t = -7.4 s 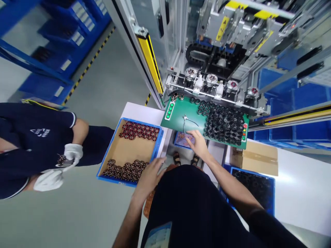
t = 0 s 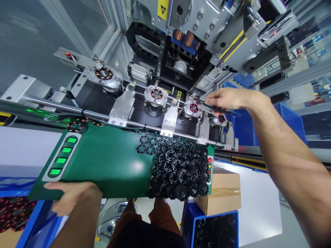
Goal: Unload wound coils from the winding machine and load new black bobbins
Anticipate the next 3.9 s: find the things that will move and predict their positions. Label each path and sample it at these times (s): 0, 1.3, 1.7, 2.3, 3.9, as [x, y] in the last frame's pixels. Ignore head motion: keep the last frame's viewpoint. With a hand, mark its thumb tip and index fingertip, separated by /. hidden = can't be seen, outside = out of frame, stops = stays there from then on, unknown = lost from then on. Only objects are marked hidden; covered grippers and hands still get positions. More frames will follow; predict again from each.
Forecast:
metal cutting pliers: [211, 107] [205, 101] [203, 92] [178, 90] [174, 86]
left hand: [52, 186]/[58, 203] [50, 188]/[60, 200] [50, 185]/[66, 197] [53, 185]/[66, 197] unknown
right hand: [206, 104]/[211, 111] [202, 104]/[200, 104] [195, 97]/[197, 100] [167, 87]/[177, 95] [168, 84]/[174, 91]

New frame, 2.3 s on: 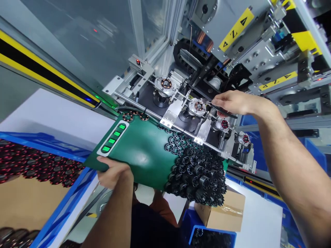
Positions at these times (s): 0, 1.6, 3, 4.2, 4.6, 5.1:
metal cutting pliers: [217, 107] [214, 104] [213, 106] [186, 84] [186, 82] [183, 78]
right hand: [210, 103]/[214, 110] [210, 101]/[213, 107] [208, 102]/[211, 106] [177, 77]/[187, 88] [177, 79]/[186, 87] [173, 77]/[179, 84]

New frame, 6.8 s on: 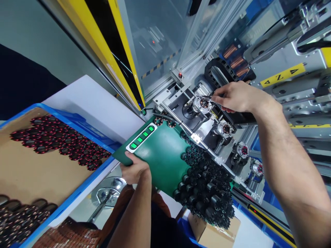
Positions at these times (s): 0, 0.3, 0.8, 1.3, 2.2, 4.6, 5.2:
metal cutting pliers: [216, 101] [221, 104] outside [223, 232] hidden [222, 228] [222, 228]
copper wound coil: [204, 103] [204, 103] [204, 103] [204, 103] [204, 103] [174, 151] [161, 144]
copper wound coil: [226, 129] [226, 129] [226, 129] [226, 129] [224, 132] hidden [168, 151]
left hand: [126, 152]/[125, 163] [125, 153]/[125, 163] [126, 153]/[128, 158] [130, 158]/[125, 157] [175, 143]/[176, 134] [176, 157]/[171, 151] [159, 149]/[159, 144]
right hand: [211, 98]/[214, 101] [221, 102]/[219, 103] outside [220, 237]/[223, 231] [224, 143]/[229, 134] unknown

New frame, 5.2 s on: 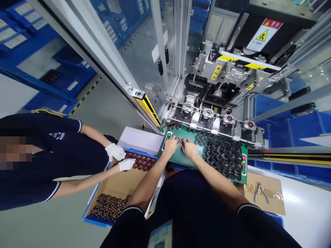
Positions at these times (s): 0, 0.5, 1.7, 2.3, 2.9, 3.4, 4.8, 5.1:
red wound coil: [229, 119] [229, 119] [229, 119] [235, 114] [175, 156] [178, 145] [175, 143] [175, 143]
red wound coil: [250, 125] [250, 125] [255, 123] [255, 189] [193, 160] [182, 145] hidden [180, 144]
black bobbin with steel core: hidden hidden hidden hidden hidden hidden [205, 153] [207, 160]
left hand: [177, 144]/[177, 141] [201, 144]/[202, 139] [231, 124]/[225, 119] [237, 122]/[231, 115] [177, 160]/[175, 160] [178, 148]/[178, 141] [199, 161]/[192, 149] [199, 165]/[193, 154]
right hand: [183, 146]/[183, 142] [246, 140]/[246, 134] [256, 129]/[253, 126] [256, 190]/[237, 187] [192, 164]/[191, 162] [182, 149]/[183, 141] [203, 158]/[210, 157] [203, 165]/[207, 155]

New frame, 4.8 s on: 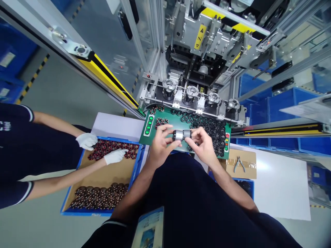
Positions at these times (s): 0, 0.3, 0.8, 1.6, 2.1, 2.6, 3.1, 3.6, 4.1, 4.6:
black bobbin with steel core: [178, 135] [174, 141] [159, 143] [158, 140] [161, 134] [178, 125] [168, 77] [170, 81] stops
black bobbin with steel core: [187, 134] [188, 140] [171, 142] [170, 140] [170, 133] [193, 127] [200, 88] [195, 89] [194, 87] [191, 90]
left hand: [180, 142]/[173, 130] [179, 146]/[171, 135] [162, 144]/[160, 139] [161, 140]/[159, 135] [163, 137]/[158, 133] [181, 130]/[173, 123] [168, 84]/[169, 74] [167, 84]/[171, 78] [166, 82]/[172, 79] [167, 87]/[172, 79]
right hand: [185, 139]/[192, 138] [184, 146]/[188, 135] [170, 144]/[170, 139] [169, 143]/[168, 137] [166, 140]/[170, 131] [193, 131]/[192, 123] [197, 93]/[198, 87] [195, 93]/[193, 87] [195, 92]/[192, 86] [193, 95]/[192, 86]

